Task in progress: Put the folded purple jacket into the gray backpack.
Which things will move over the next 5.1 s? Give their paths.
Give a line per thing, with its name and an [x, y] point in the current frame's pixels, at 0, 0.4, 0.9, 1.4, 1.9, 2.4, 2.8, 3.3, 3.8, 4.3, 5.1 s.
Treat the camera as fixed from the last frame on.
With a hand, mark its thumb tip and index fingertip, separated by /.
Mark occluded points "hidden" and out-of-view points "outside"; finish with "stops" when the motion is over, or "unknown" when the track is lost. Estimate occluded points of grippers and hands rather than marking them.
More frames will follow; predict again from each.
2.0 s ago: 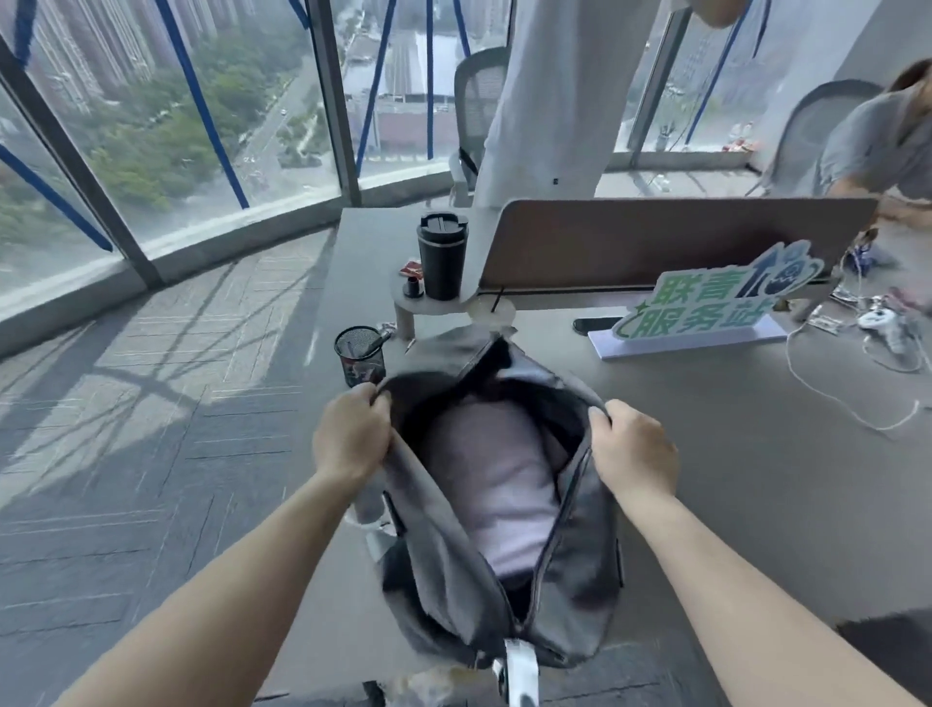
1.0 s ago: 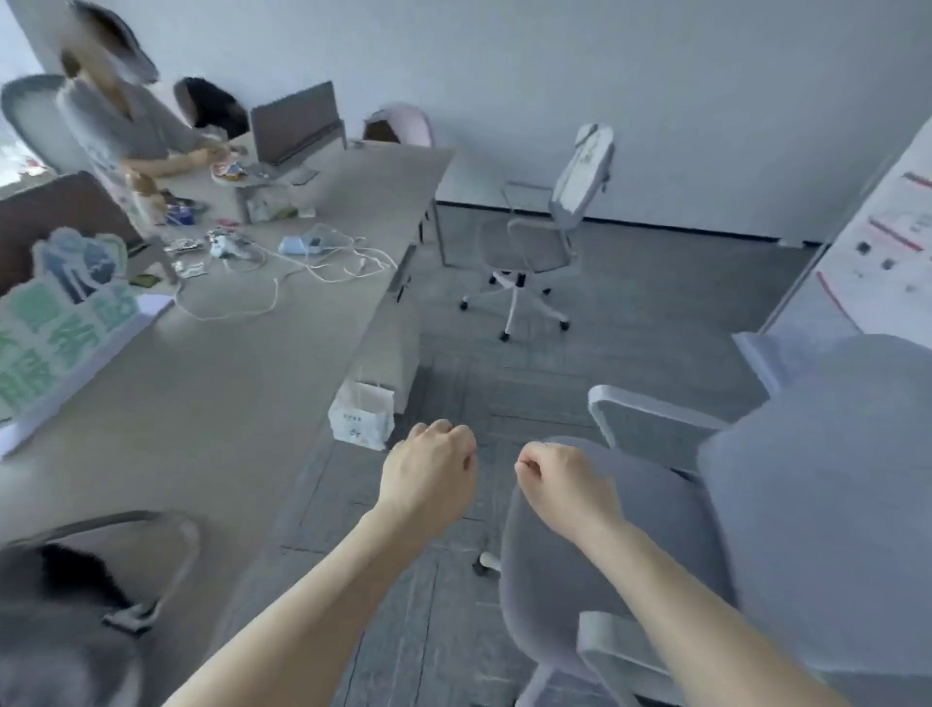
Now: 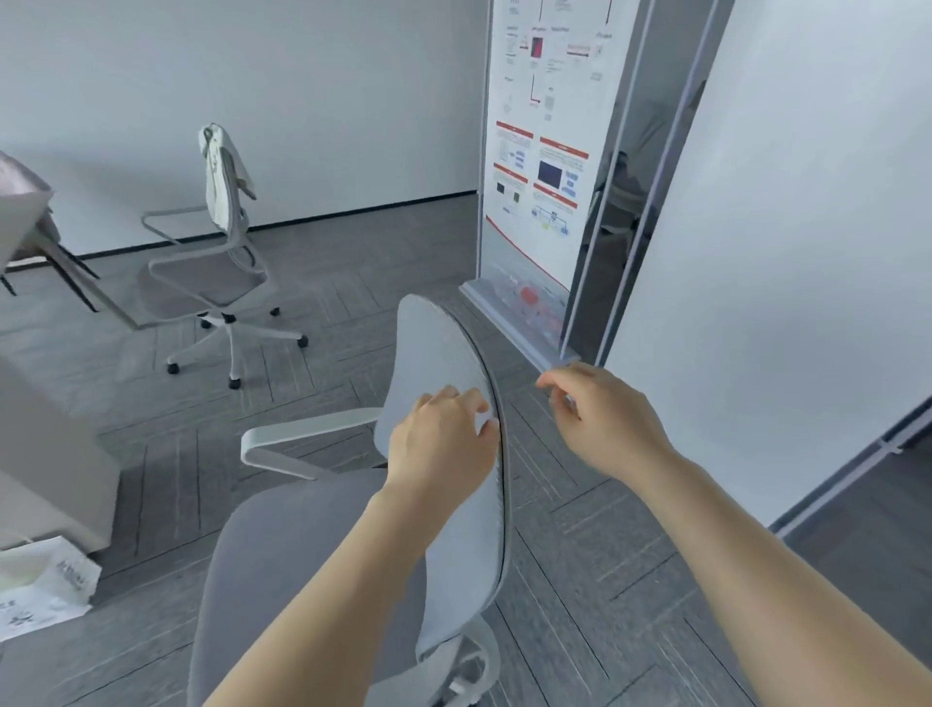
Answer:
gray mesh office chair: [386, 532] [382, 538] [393, 552] [396, 535] [367, 545] [242, 595] [110, 618] outside outside outside outside
left hand: [490, 406]/[484, 393] [502, 348]/[486, 344] [477, 344]/[450, 350] [473, 352]/[449, 375] [423, 374]/[411, 425] [249, 446]/[227, 490] [73, 453]/[23, 521] outside outside outside unknown
right hand: [556, 391]/[537, 379] [552, 347]/[530, 336] [480, 344]/[443, 328] [465, 345]/[424, 349] [411, 364]/[386, 354] [256, 420]/[244, 401] [88, 436]/[78, 415] outside outside outside unknown

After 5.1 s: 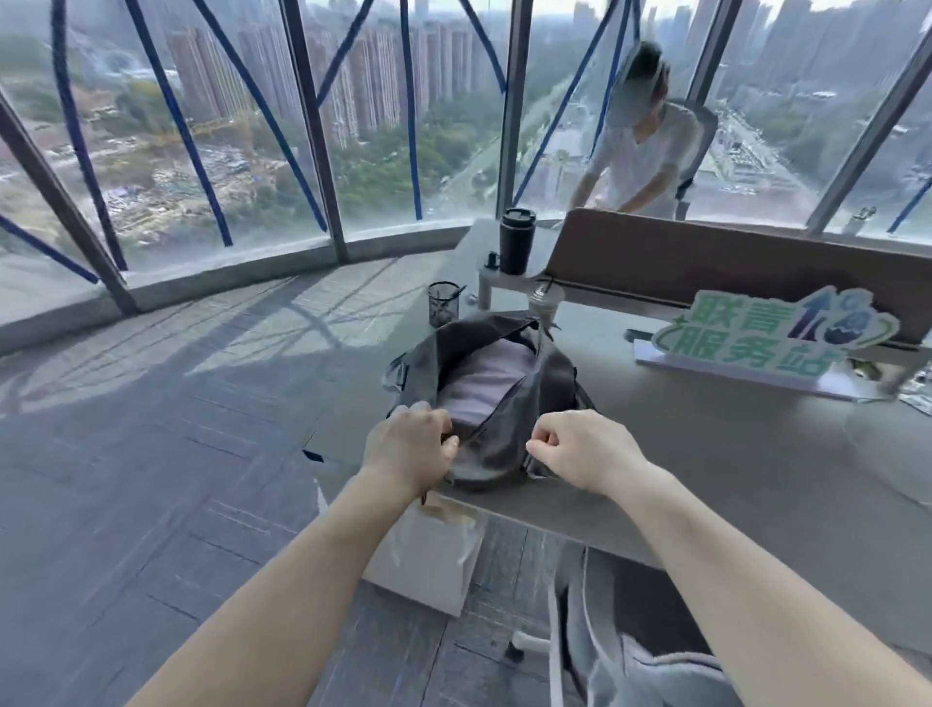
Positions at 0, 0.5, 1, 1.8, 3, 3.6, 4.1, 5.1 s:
gray backpack with purple jacket inside: [488, 396] [494, 403] [484, 421] [424, 484] outside hidden hidden outside
left hand: [454, 432]/[445, 430] [450, 364]/[442, 342] [442, 352]/[453, 348] [420, 371]/[466, 359] outside unknown
right hand: [530, 439]/[536, 449] [526, 379]/[550, 389] [536, 392]/[535, 410] [510, 460]/[487, 485] unknown

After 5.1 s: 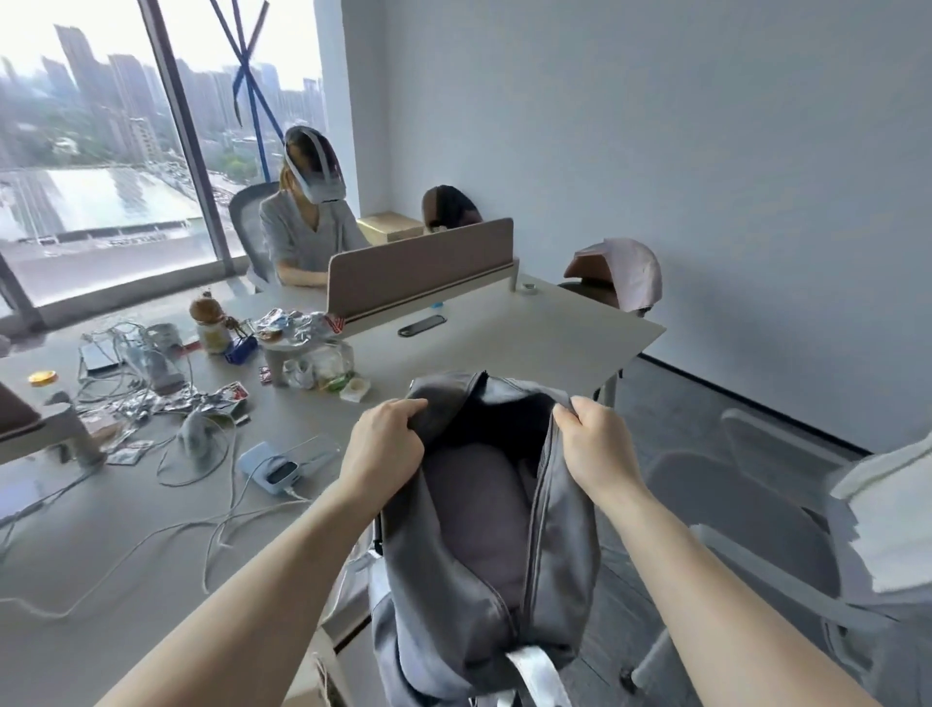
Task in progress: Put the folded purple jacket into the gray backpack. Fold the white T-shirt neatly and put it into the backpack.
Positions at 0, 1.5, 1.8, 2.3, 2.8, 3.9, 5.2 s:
gray backpack with purple jacket inside: [488, 539] [396, 397] stops
white printed T-shirt with green trim: [891, 518] [891, 518] [891, 518] [891, 518] [891, 518] outside [520, 340]
left hand: [394, 437]/[422, 394] [457, 352]/[461, 353] [579, 363]/[591, 359] [900, 449]/[911, 447] outside outside [492, 283]/[494, 288]
right hand: [563, 403]/[584, 434] [499, 363]/[499, 369] [638, 383]/[631, 391] outside outside outside [586, 260]/[585, 265]

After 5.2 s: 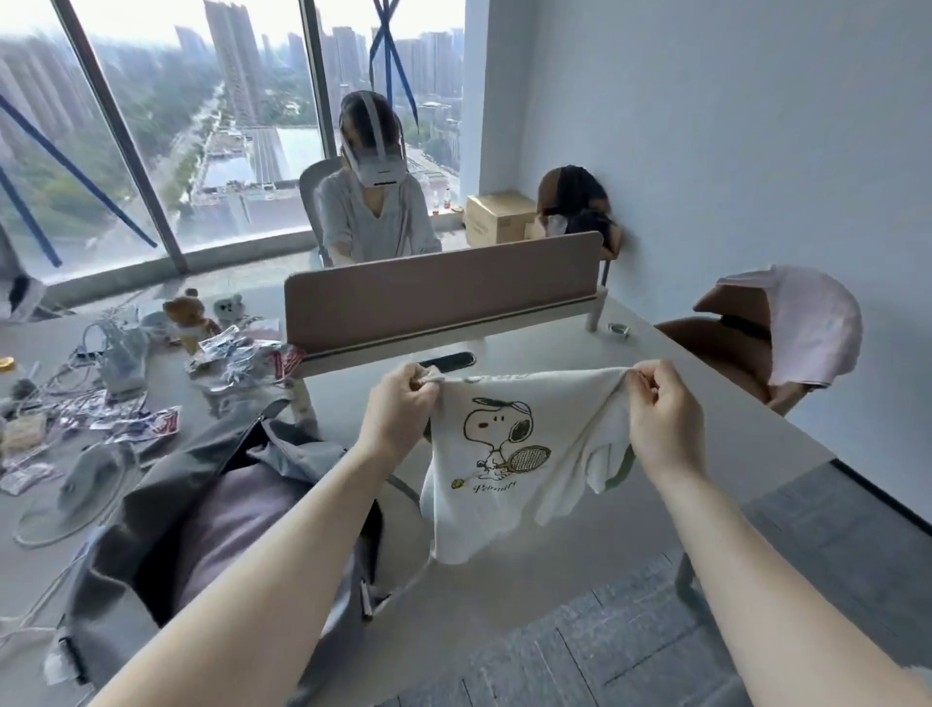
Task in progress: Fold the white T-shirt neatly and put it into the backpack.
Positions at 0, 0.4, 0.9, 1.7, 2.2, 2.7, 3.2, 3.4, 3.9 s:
white printed T-shirt with green trim: [517, 452] [509, 526] [510, 547] [532, 542] [525, 519] [521, 456] [522, 408] [524, 381] [539, 409]
left hand: [429, 385]/[434, 393] [459, 495]/[451, 496] [461, 473]/[462, 459] [475, 459]/[471, 447] [470, 449]/[468, 446] [447, 374]/[447, 382] [425, 317]/[450, 310] [490, 257]/[500, 249] [543, 294]/[533, 299]
right hand: [633, 373]/[628, 382] [590, 480]/[596, 487] [534, 473]/[540, 448] [564, 447]/[560, 429] [569, 422]/[569, 420] [551, 341]/[581, 337] [576, 283]/[578, 287] [587, 257]/[579, 257] [551, 293]/[542, 279]

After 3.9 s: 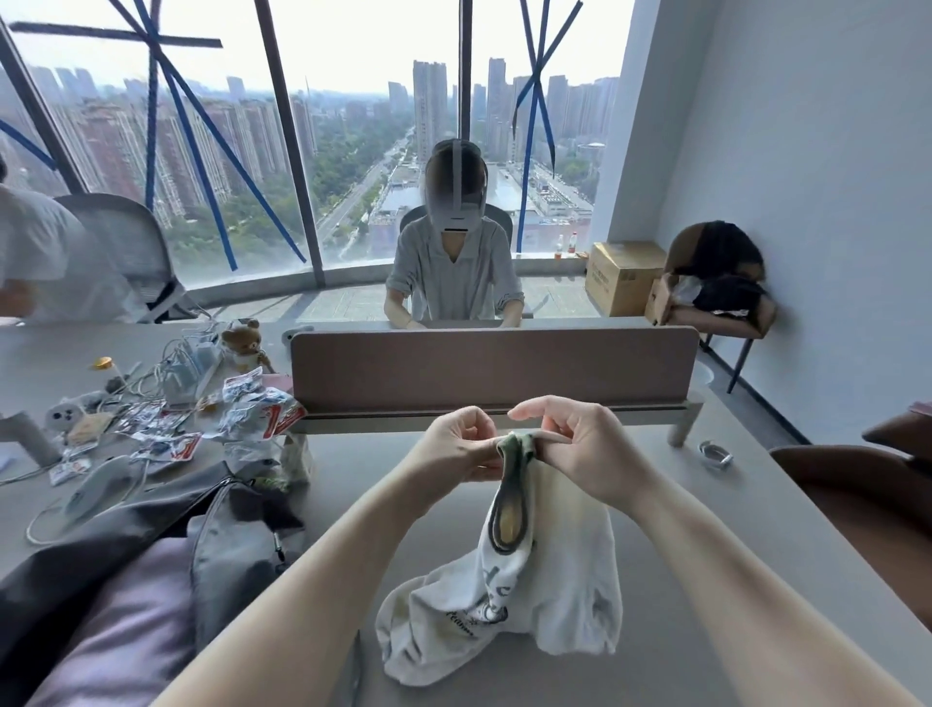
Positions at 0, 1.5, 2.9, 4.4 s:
white printed T-shirt with green trim: [510, 576] [553, 450] [573, 542] [598, 616]
left hand: [515, 437]/[495, 443] [541, 357]/[515, 346] [511, 549]/[476, 531] [471, 588]/[468, 587]
right hand: [524, 439]/[511, 418] [617, 243]/[621, 248] [794, 410]/[801, 391] [587, 612]/[578, 593]

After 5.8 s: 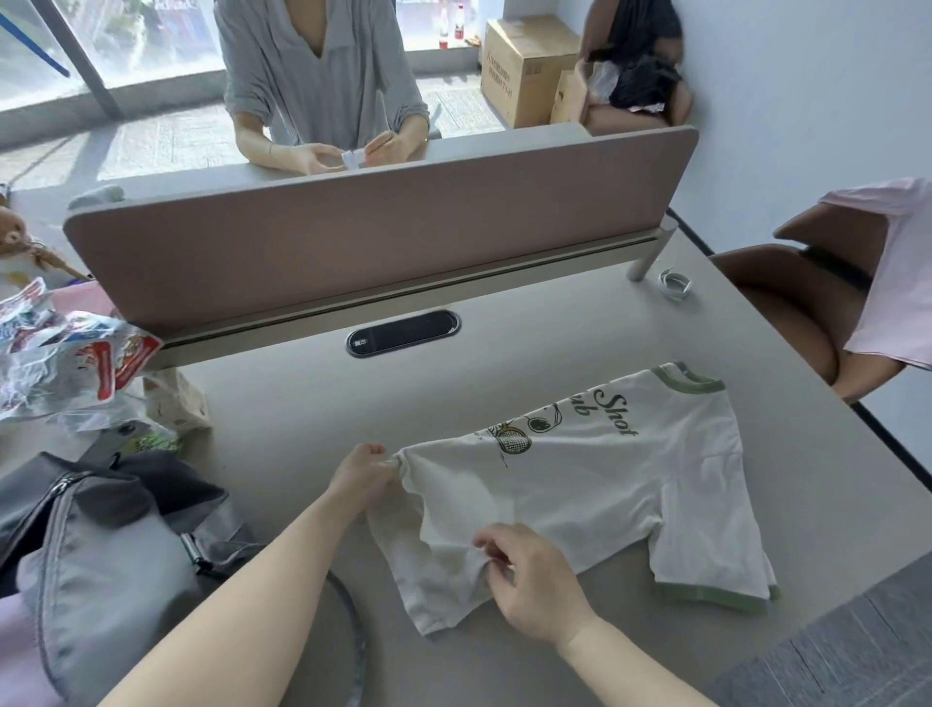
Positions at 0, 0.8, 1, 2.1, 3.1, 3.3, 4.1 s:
left hand: [396, 464]/[386, 458] [344, 460]/[352, 461] [389, 476]/[365, 504] [343, 459]/[356, 462] [675, 557]/[675, 564] [683, 554]/[669, 562] [654, 499]/[657, 504]
right hand: [492, 566]/[474, 554] [477, 583]/[473, 576] [455, 581]/[464, 577] [439, 645]/[443, 638] [768, 548]/[776, 554] [768, 550]/[773, 561] [758, 467]/[750, 457]

